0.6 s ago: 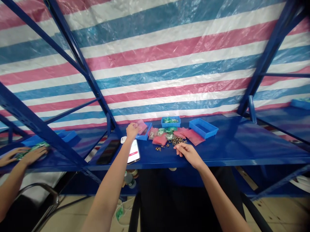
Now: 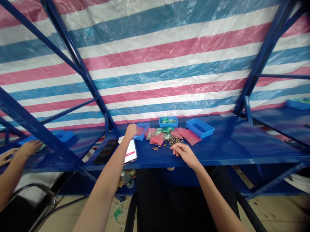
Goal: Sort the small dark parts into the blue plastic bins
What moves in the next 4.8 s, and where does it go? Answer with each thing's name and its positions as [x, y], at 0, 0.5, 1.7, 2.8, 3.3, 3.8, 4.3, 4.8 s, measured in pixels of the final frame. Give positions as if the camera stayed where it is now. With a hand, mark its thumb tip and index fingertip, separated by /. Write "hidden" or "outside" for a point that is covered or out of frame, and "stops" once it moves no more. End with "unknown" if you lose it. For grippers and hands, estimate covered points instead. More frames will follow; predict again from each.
pink plastic bag: [157, 140] [157, 140] [162, 131] [174, 154] [172, 147] [160, 144] [139, 127] [142, 130]
left hand: [137, 131]/[138, 129] [145, 128]/[144, 130] [157, 131]/[157, 133] [169, 151]/[172, 151] [173, 150]/[172, 147] [160, 143]/[160, 142] [138, 127]/[135, 122] [141, 133]/[140, 132]

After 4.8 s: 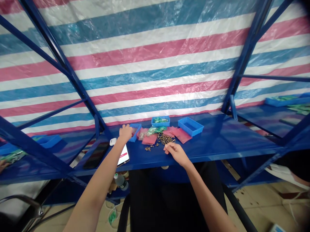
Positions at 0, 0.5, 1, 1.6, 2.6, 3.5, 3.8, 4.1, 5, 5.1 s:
small clear packet of green parts: [152, 131] [152, 131] [153, 127] [162, 147] [186, 121] [166, 122] hidden hidden hidden hidden
clear packet of green parts: [160, 129] [160, 129] [160, 129] [160, 129] [160, 129] [160, 129] [160, 129] [155, 131] [162, 144] [163, 143]
left hand: [133, 134]/[133, 133] [153, 133]/[152, 131] [154, 127]/[156, 127] [162, 146]/[163, 143] [159, 144]/[161, 143] [159, 145]/[162, 144] [158, 145]/[162, 144] [159, 145]/[162, 144] [162, 147]/[163, 144] [161, 147]/[163, 146]
right hand: [166, 145]/[164, 151] [166, 145]/[164, 150] [166, 145]/[165, 150] [165, 149]/[163, 142] [188, 122]/[190, 123] [168, 118]/[168, 117] [162, 130]/[161, 130] [161, 127]/[159, 127] [168, 143]/[165, 142] [169, 145]/[165, 143]

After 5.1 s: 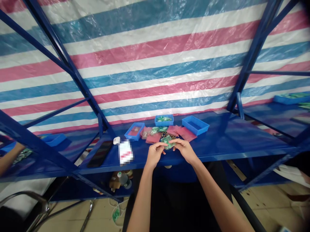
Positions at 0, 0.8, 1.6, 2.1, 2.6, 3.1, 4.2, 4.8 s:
clear packet of green parts: [168, 142] [169, 138] [164, 119] stops
pink plastic bag: [188, 134] [188, 134] [188, 134] [185, 132] [161, 145] [164, 149] [162, 146] [168, 146]
left hand: [165, 146]/[167, 145] [162, 146]/[166, 146] [163, 147]/[166, 147] [162, 147]/[166, 146] [166, 144]/[165, 144] [165, 147]/[166, 144] [164, 144]/[157, 135] [166, 145]/[165, 141]
right hand: [174, 143]/[170, 142] [172, 139]/[172, 133] [180, 124]/[176, 121] [191, 133]/[189, 132] [167, 144]/[167, 145] [173, 144]/[169, 141] [169, 145]/[168, 137] [176, 139]/[175, 138]

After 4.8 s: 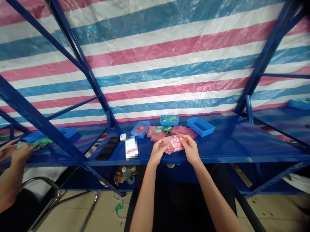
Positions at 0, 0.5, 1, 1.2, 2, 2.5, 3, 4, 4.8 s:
pink plastic bag: [173, 144] [148, 127] [142, 128] stops
small clear packet of parts: hidden [156, 130] [156, 130] [156, 130] [166, 136] [172, 140] [171, 143] [165, 121] hidden
left hand: [170, 144]/[169, 140] [143, 131]/[141, 130] unknown
right hand: [180, 139]/[180, 138] [182, 137]/[178, 139] [180, 138]/[177, 141] [180, 138]/[176, 141] [180, 138]/[176, 141] [176, 142]/[173, 141] [176, 143]/[173, 142] [174, 121]/[171, 120] [189, 131]/[187, 130]

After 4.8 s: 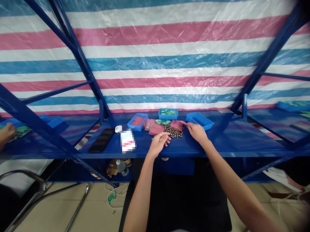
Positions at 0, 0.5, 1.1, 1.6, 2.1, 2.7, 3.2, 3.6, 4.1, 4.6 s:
pink plastic bag: [186, 125] [172, 134] [172, 134] [172, 137] [172, 137] [167, 135] [177, 143] [152, 123] [137, 117] [138, 120]
left hand: [168, 135]/[170, 134] [167, 133]/[168, 134] [168, 134]/[165, 138] [171, 137]/[168, 138] [171, 137]/[169, 137] [162, 134]/[159, 139] [175, 139]/[173, 137] [149, 116]/[147, 118] [136, 110]/[134, 114] [137, 118]/[138, 113]
right hand: [188, 126]/[186, 124] [178, 130]/[176, 129] [175, 135]/[174, 134] [176, 134]/[175, 136] [176, 134]/[173, 135] [176, 135]/[175, 139] [179, 134]/[176, 136] [181, 131]/[176, 134] stops

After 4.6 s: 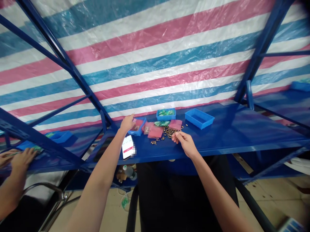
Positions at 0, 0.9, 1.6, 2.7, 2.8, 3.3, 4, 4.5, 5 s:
left hand: [136, 123]/[136, 118] [171, 137]/[170, 131] [168, 136]/[168, 131] stops
right hand: [177, 132]/[172, 136] [172, 135]/[172, 134] [176, 129]/[175, 128] [180, 139]/[177, 138] [180, 138]/[180, 139] [183, 138]/[185, 133] [185, 136]/[186, 136] [191, 131]/[188, 131] [188, 134]/[188, 132]

